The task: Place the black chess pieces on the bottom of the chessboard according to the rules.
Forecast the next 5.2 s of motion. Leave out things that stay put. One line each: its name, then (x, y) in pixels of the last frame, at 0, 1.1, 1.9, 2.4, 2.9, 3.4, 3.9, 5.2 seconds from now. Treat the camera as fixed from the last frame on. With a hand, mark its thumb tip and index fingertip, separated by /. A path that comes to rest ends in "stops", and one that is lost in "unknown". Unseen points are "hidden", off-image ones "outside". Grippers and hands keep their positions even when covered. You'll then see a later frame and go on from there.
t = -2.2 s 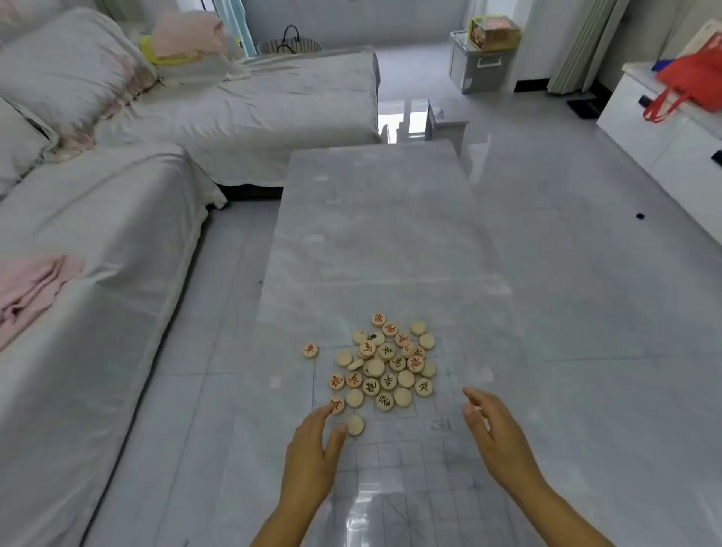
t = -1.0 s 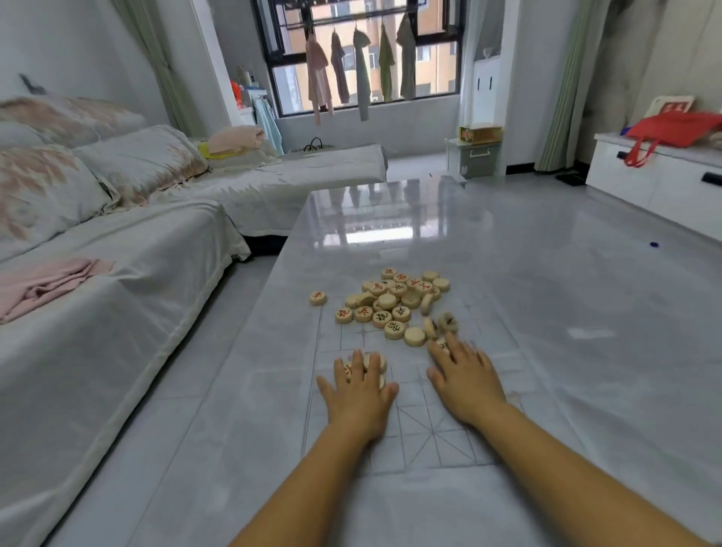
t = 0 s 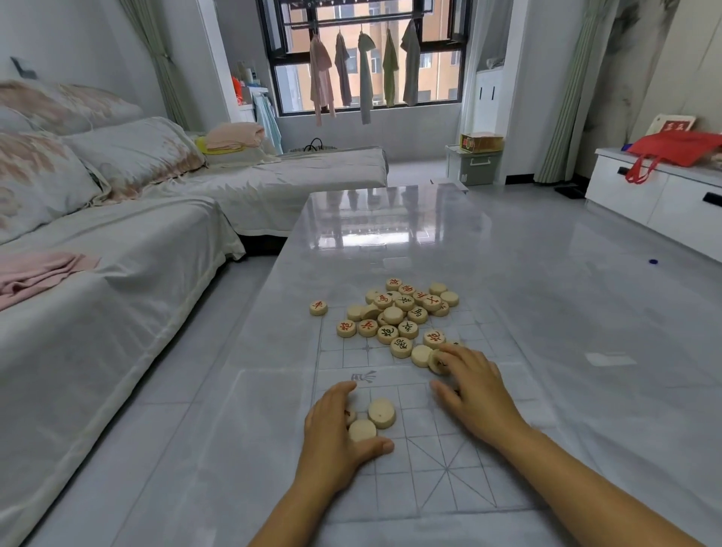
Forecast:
wooden chess piece, black soldier: (362, 432) (386, 447) (373, 452) (373, 452) (373, 452) (373, 452) hidden hidden
wooden chess piece, black chariot: (381, 413) (381, 413) (401, 427) (400, 433) stops
wooden chess piece, black cannon: hidden (443, 374) (443, 374) (441, 375) (415, 411) stops
wooden chess piece, black soldier: hidden hidden (465, 390) (458, 394) (444, 404) stops
wooden chess piece, black chariot: hidden (453, 351) (453, 351) (448, 351) (413, 383) stops
wooden chess piece, red cannon: (434, 338) (434, 338) (434, 338) (434, 338) (430, 333) (437, 346) (434, 344) (416, 325)
left hand: (395, 439)/(359, 377) (407, 458)/(386, 447) (361, 412)/(348, 391) (362, 413)/(341, 384) (364, 412)/(348, 380) (357, 365)/(360, 357) (399, 317)/(399, 311) (344, 349)/(348, 343)
right hand: (428, 373)/(429, 343) (414, 414)/(405, 386) (403, 414)/(395, 406) (441, 354)/(443, 330) (423, 349)/(416, 340) (432, 351)/(433, 337) (433, 334)/(429, 333) (453, 353)/(450, 337)

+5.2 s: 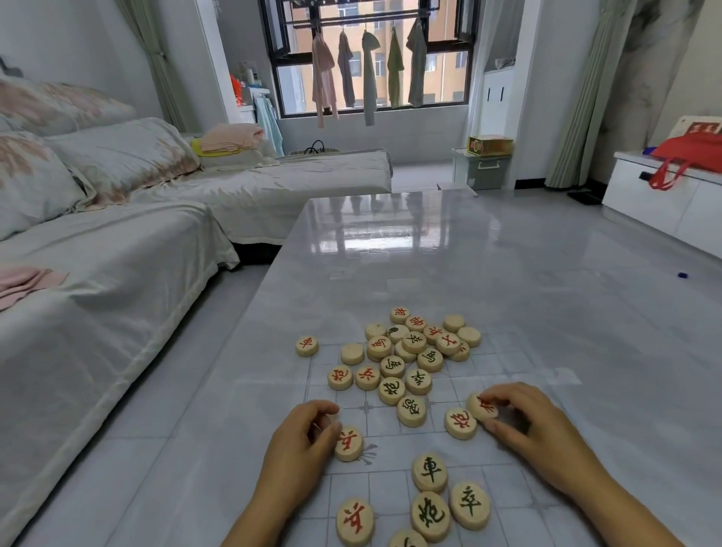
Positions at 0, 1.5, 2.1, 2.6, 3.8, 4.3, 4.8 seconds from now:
wooden chess piece, red elephant: (483, 407) (480, 458) stops
wooden chess piece, red advisor: (448, 343) (462, 388) (479, 428) stops
wooden chess piece, red soldier: (347, 443) (354, 462) stops
wooden chess piece, red horse: (352, 353) (342, 422) (349, 429) stops
wooden chess piece, red horse: (379, 346) (379, 346) (379, 345) (382, 435) stops
wooden chess piece, black soldier: (469, 336) (469, 336) (469, 336) (469, 336) (465, 335) (486, 402) (466, 404)
wooden chess piece, red chariot: (453, 323) (453, 323) (453, 323) (453, 323) (452, 322) (551, 319) (513, 322)
left hand: (335, 415)/(341, 406) (337, 413)/(340, 401) (381, 343)/(381, 328) (334, 390)/(337, 383) (348, 397)/(351, 402) (343, 395)/(347, 403) (341, 391)/(346, 404)
right hand: (480, 422)/(476, 402) (457, 403)/(450, 383) (475, 392)/(469, 390) (459, 364)/(452, 360) (470, 342)/(459, 323) (485, 374)/(483, 381) (518, 335)/(507, 316)

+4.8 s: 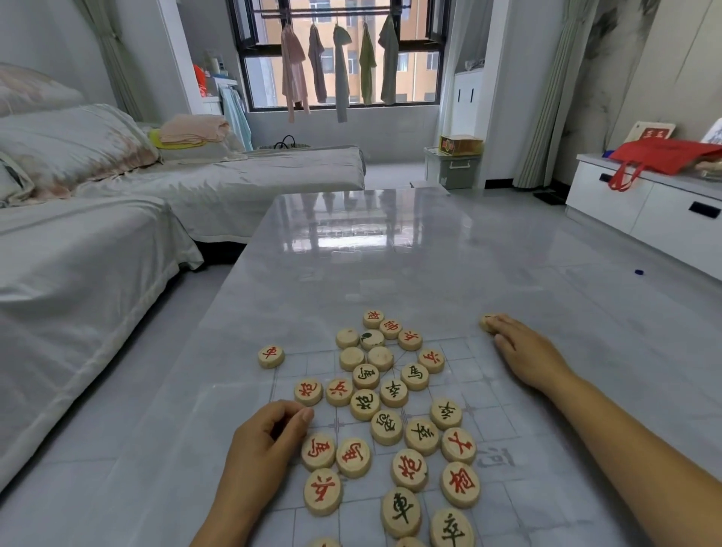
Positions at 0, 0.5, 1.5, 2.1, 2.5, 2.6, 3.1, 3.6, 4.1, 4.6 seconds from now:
wooden chess piece, black general: (352, 359) (352, 359) (336, 423) (341, 421) stops
wooden chess piece, red chariot: (491, 324) (436, 387) stops
wooden chess piece, black advisor: (380, 358) (380, 358) (380, 358) (341, 373) (309, 385) (306, 423) (315, 424) stops
left hand: (308, 408)/(312, 422) (312, 392)/(318, 383) (335, 438)/(349, 396) (392, 348)/(390, 336) (326, 388)/(323, 360) (313, 425)/(313, 395) (305, 413)/(309, 380) (380, 329)/(379, 314) (342, 351)/(353, 335) (302, 426)/(313, 432)
right hand: (495, 337)/(484, 317) (457, 381)/(443, 365) (454, 385)/(443, 373) (452, 385)/(440, 371) (449, 385)/(440, 373) (449, 386)/(440, 374) (450, 385)/(440, 374) (450, 382)/(439, 371) (449, 383)/(440, 372) (456, 385)/(448, 366)

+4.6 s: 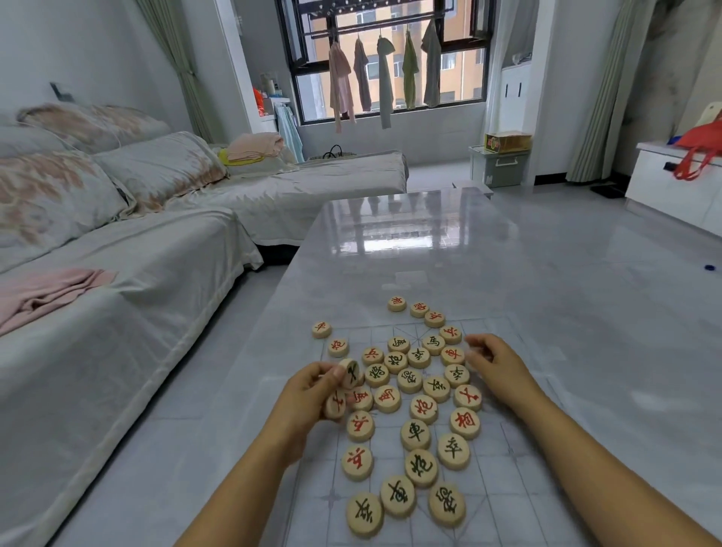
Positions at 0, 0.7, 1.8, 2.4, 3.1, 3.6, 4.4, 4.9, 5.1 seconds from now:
wooden chess piece, black elephant: (447, 504) (447, 504) (447, 504) outside outside hidden hidden hidden hidden
wooden chess piece, black cannon: (421, 467) (421, 467) (421, 467) (459, 495) hidden hidden hidden (506, 473) (506, 475)
wooden chess piece, black chariot: (415, 434) (415, 434) (415, 434) (450, 459) (446, 463) hidden hidden (493, 431) (485, 446)
wooden chess piece, red cannon: (423, 408) (423, 408) (423, 408) (423, 408) (423, 408) (424, 405) (310, 441) stops
wooden chess piece, red advisor: (467, 397) (467, 397) (467, 397) (467, 397) (467, 397) (467, 393) (488, 394) hidden hidden
wooden chess piece, black advisor: (351, 373) (481, 481) (475, 482) hidden hidden hidden hidden hidden hidden
wooden chess piece, red advisor: (335, 404) (322, 525) (329, 530) stops
left hand: (343, 365)/(351, 371) (322, 447)/(332, 450) (414, 501)/(395, 435) (460, 468)/(454, 424) (489, 520)/(423, 431) (502, 434)/(490, 402) (477, 402)/(492, 374) (483, 417)/(491, 403) (462, 419)/(465, 407)
right hand: (466, 349)/(462, 336) (471, 496)/(463, 439) (473, 489)/(468, 440) (458, 515)/(450, 431) (433, 536)/(424, 442) (453, 511)/(434, 469) (515, 537)/(461, 440) (509, 526)/(506, 408) (502, 521)/(499, 403)

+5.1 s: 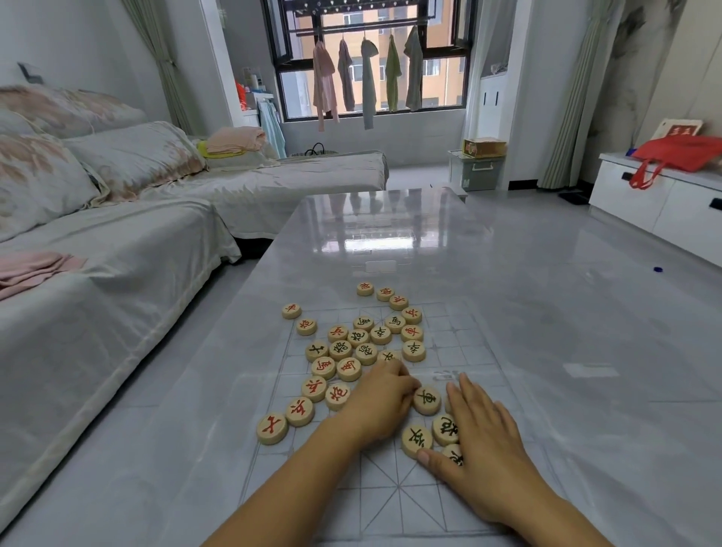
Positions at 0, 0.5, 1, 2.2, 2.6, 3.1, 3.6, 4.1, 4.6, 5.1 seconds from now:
wooden chess piece, black general: (340, 350) (340, 350) (340, 350) hidden (379, 392) (392, 407) (408, 425) stops
wooden chess piece, black cannon: (447, 429) hidden hidden hidden hidden hidden hidden (481, 402) stops
wooden chess piece, red elephant: (415, 389) (415, 389) (415, 389) (415, 389) (415, 389) (415, 389) (364, 389) (316, 389) (381, 313) hidden
wooden chess piece, red advisor: hidden hidden hidden (291, 380) (291, 380) (291, 380) (291, 380) (307, 370) hidden hidden
wooden chess piece, red soldier: (314, 388) (314, 388) (289, 380) (266, 380) (266, 380) (266, 380) (266, 380) hidden hidden hidden
wooden chess piece, red horse: (323, 368) (323, 368) (319, 365) (286, 363) (286, 363) (286, 363) (286, 363) hidden hidden hidden
wooden chess piece, black elephant: (365, 353) (365, 353) (365, 353) (405, 388) (423, 393) stops
wooden chess piece, black soldier: (414, 350) (414, 350) (414, 350) (415, 349) (422, 350) (431, 352) stops
wooden chess piece, black cannon: (358, 337) (358, 337) (358, 337) hidden (400, 373) (406, 378) (413, 384) stops
wooden chess piece, black soldier: (380, 334) (380, 334) (380, 334) hidden hidden (433, 370) stops
wooden chess piece, black horse: (362, 323) (362, 323) (362, 323) (363, 322) (370, 332) (378, 345) (386, 358) stops
wooden chess piece, black horse: (393, 323) (393, 323) (393, 323) (395, 321) (399, 331) (405, 345) (410, 360) stops
left hand: (414, 385)/(419, 376) (368, 413)/(376, 386) (372, 391)/(368, 358) (410, 348)/(399, 322) (413, 341)/(396, 318) (445, 382)/(427, 344) (375, 345)/(357, 323) (325, 396)/(299, 346) (391, 313)/(367, 291) (387, 368)/(371, 322)
right hand: (430, 453)/(444, 367) (458, 425)/(434, 367) (439, 427)/(410, 379) (449, 410)/(433, 362) (447, 408)/(434, 359) (451, 402)/(442, 355) (468, 362)/(459, 339) (490, 369)/(498, 349) (488, 366)/(493, 346) (497, 362)/(498, 348)

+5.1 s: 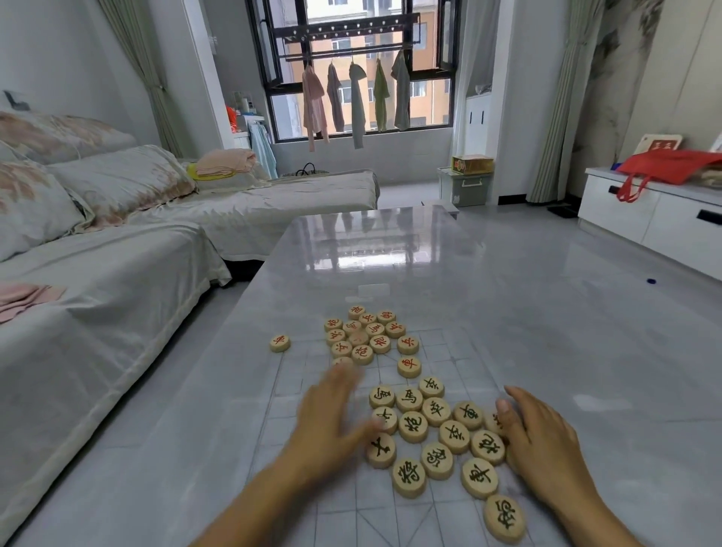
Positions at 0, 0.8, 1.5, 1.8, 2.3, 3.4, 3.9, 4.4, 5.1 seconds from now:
wooden chess piece, black general: (408, 477) (408, 477) (408, 477) (408, 477) (408, 477) (408, 477) (408, 477) (321, 380) outside
wooden chess piece, black advisor: (380, 449) (335, 422) hidden hidden hidden (299, 367) stops
wooden chess piece, black advisor: hidden (466, 393) (454, 380) stops
left hand: (383, 411)/(364, 357) (465, 439)/(469, 391) (410, 394)/(413, 338) (353, 411)/(331, 359) (369, 368)/(338, 326) (281, 416)/(266, 395) (279, 414)/(265, 393) (277, 413)/(263, 393) (337, 526)/(332, 475)
right hand: (503, 401)/(501, 381) (544, 380)/(514, 376) (531, 393)/(504, 375) (527, 395)/(502, 375) (520, 391)/(501, 376) (495, 401)/(495, 395) (451, 425)/(449, 392) (303, 402)/(308, 385) (406, 531)/(390, 516)

